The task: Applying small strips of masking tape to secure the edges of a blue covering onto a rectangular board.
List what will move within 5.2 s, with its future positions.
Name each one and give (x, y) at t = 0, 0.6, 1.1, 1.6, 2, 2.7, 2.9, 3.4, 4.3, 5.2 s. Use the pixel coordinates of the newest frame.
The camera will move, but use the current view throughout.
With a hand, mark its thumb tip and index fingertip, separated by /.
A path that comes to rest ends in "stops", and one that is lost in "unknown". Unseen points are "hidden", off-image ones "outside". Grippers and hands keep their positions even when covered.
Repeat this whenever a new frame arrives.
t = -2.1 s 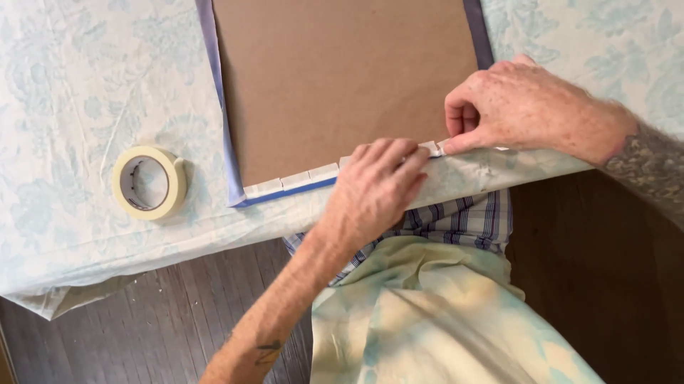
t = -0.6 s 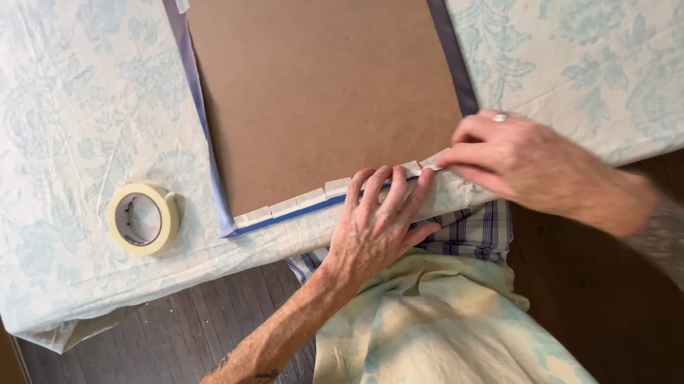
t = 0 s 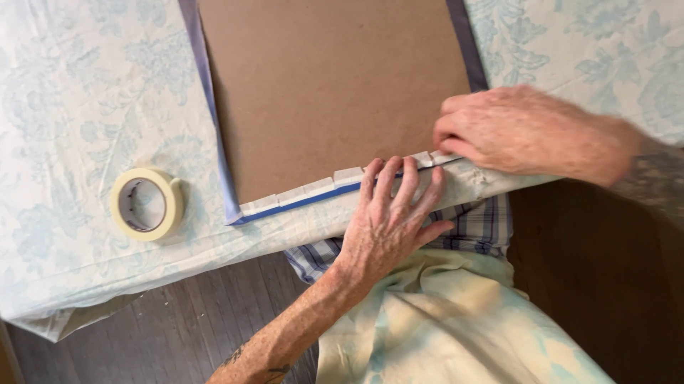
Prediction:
roll of masking tape: (146, 204) (146, 204) (146, 204) (146, 204) (146, 204) (130, 209) (143, 227) (165, 236) (427, 126) (183, 243)
left hand: (455, 221)/(438, 170) (456, 221)/(439, 162) (453, 213)/(435, 161) (333, 243)/(322, 237) (316, 245)/(306, 246) (184, 223)/(155, 203) (195, 231)/(169, 207) (208, 244)/(191, 215) (431, 172)/(459, 157) (237, 218)/(236, 201)
right hand: (439, 145)/(443, 150) (443, 154)/(445, 151) (469, 140)/(484, 150) (504, 162)/(496, 141) (534, 154)/(533, 141) (337, 197)/(320, 183) (206, 223)/(169, 182) (222, 215)/(204, 209) (521, 112)/(500, 104) (277, 202)/(266, 176)

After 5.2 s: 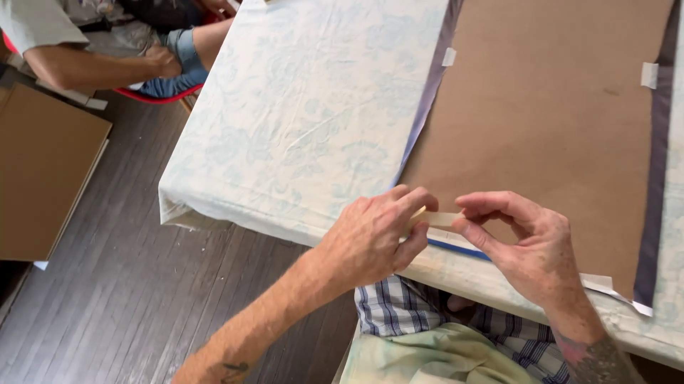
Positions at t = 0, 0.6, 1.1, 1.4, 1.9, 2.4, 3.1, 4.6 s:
roll of masking tape: (415, 217) (397, 215) (382, 213) (374, 212) (321, 176) stops
small strip of masking tape: (440, 220) hidden hidden hidden hidden outside (629, 329) (646, 312)
left hand: (425, 222)/(429, 210) (436, 219)/(433, 215) (433, 214)/(428, 216) (384, 207)/(396, 207) (349, 188)/(328, 147) (628, 283)/(640, 281) (637, 279)/(642, 278) (625, 287)/(621, 280)
right hand: (454, 228)/(458, 206) (439, 228)/(445, 213) (431, 220)/(440, 209) (447, 266)/(422, 262) (607, 351)/(631, 338) outside (633, 338)/(636, 326) (650, 306)/(657, 308)

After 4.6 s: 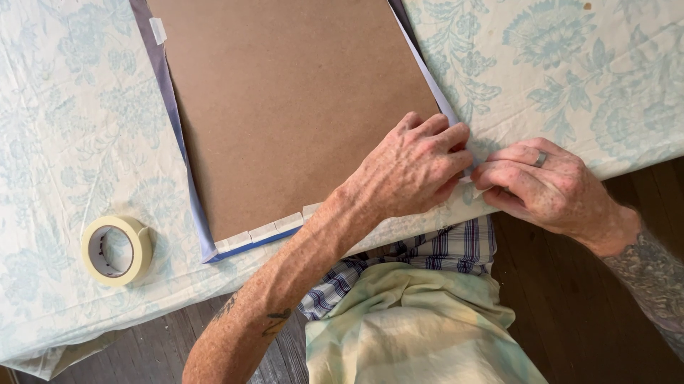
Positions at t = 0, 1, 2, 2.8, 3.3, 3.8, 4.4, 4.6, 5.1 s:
small strip of masking tape: (478, 190) (478, 154) (478, 154) (479, 146) (448, 180) (447, 179) (439, 181) (442, 165) (444, 184)
left hand: (458, 171)/(450, 168) (450, 186)/(446, 178) (447, 162)/(454, 156) (494, 221)/(472, 169) (459, 236)/(471, 174) (461, 231)/(469, 178) (459, 231)/(464, 200) (459, 233)/(469, 175) (456, 234)/(467, 183)
right hand: (478, 182)/(484, 181) (482, 167)/(484, 150) (484, 165)/(491, 149) (484, 172)/(487, 140) (467, 183)/(445, 157) (458, 173)/(447, 170) (451, 174)/(446, 156) (453, 166)/(437, 143) (458, 183)/(446, 179)

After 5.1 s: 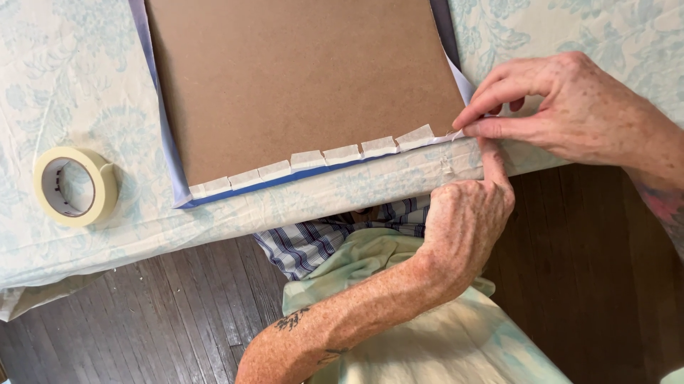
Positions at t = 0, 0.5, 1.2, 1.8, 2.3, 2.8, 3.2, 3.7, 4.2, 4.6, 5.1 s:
small strip of masking tape: (456, 134) (450, 132) (450, 137) (449, 136) (445, 135) (442, 136) (441, 134) (447, 132) (450, 130) stops
left hand: (457, 196)/(477, 141) (462, 192)/(471, 155) (460, 194)/(469, 160) (461, 193)/(466, 179) (456, 197)/(467, 176) (457, 196)/(469, 170) (457, 195)/(473, 178) (464, 193)/(470, 171) (459, 195)/(473, 154) (460, 195)/(468, 184) (461, 195)/(476, 146)
right hand: (473, 134)/(459, 129) (460, 129)/(460, 112) (460, 135)/(465, 126) (458, 133)/(461, 123) (456, 135)/(459, 121) (447, 141)/(457, 122) (440, 141)/(450, 118) (452, 139)/(445, 103) (463, 132)/(442, 101) (451, 136)/(430, 95) (464, 113)/(450, 86)

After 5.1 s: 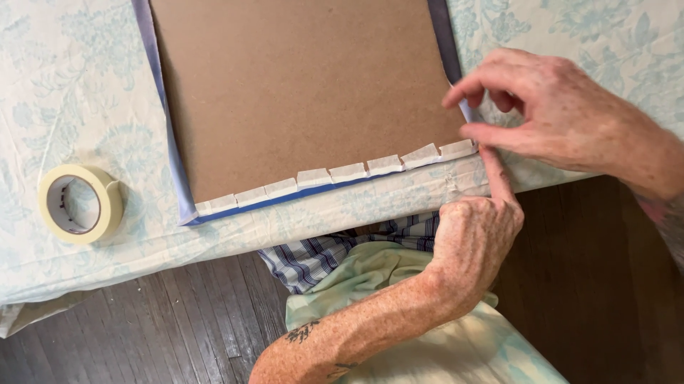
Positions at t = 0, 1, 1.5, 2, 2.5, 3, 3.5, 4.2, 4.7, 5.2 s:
left hand: (463, 212)/(478, 164) (442, 174)/(442, 144) (449, 150)/(441, 151) (443, 143)/(443, 152) (433, 148)/(432, 153) (444, 149)/(434, 150) (445, 144)/(434, 147) (437, 142)/(430, 144) (436, 144)/(435, 144) (439, 149)/(426, 115)
right hand: (466, 134)/(452, 107) (473, 157)/(470, 144) (466, 165)/(468, 143) (463, 153)/(464, 147) (471, 141)/(475, 143) (462, 157)/(477, 145) (458, 152)/(475, 148) (452, 150)/(471, 144) (454, 145)/(478, 152) (457, 153)/(483, 141)

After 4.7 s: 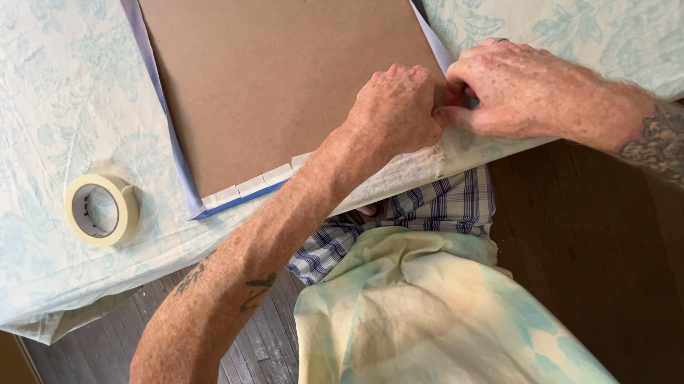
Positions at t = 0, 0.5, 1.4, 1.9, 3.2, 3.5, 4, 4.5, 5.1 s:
brown board with blue covering: (291, 83) (291, 83) (291, 83) (291, 83) (291, 83) (291, 83) outside (256, 32) (307, 93)
left hand: (426, 119)/(425, 120) (428, 123)/(413, 92) (414, 101)/(409, 101) (416, 113)/(414, 91) (297, 165)/(266, 127) (196, 157)/(153, 139) (213, 154)/(173, 140) (232, 199)/(191, 179) (250, 284)/(241, 276)
right hand: (440, 116)/(466, 120) (444, 124)/(468, 108) (476, 92)/(485, 87) (461, 99)/(471, 92) (471, 64)/(464, 33) (438, 84)/(446, 25) (418, 109)/(439, 35) (434, 147)/(467, 80) (495, 216)/(498, 190)

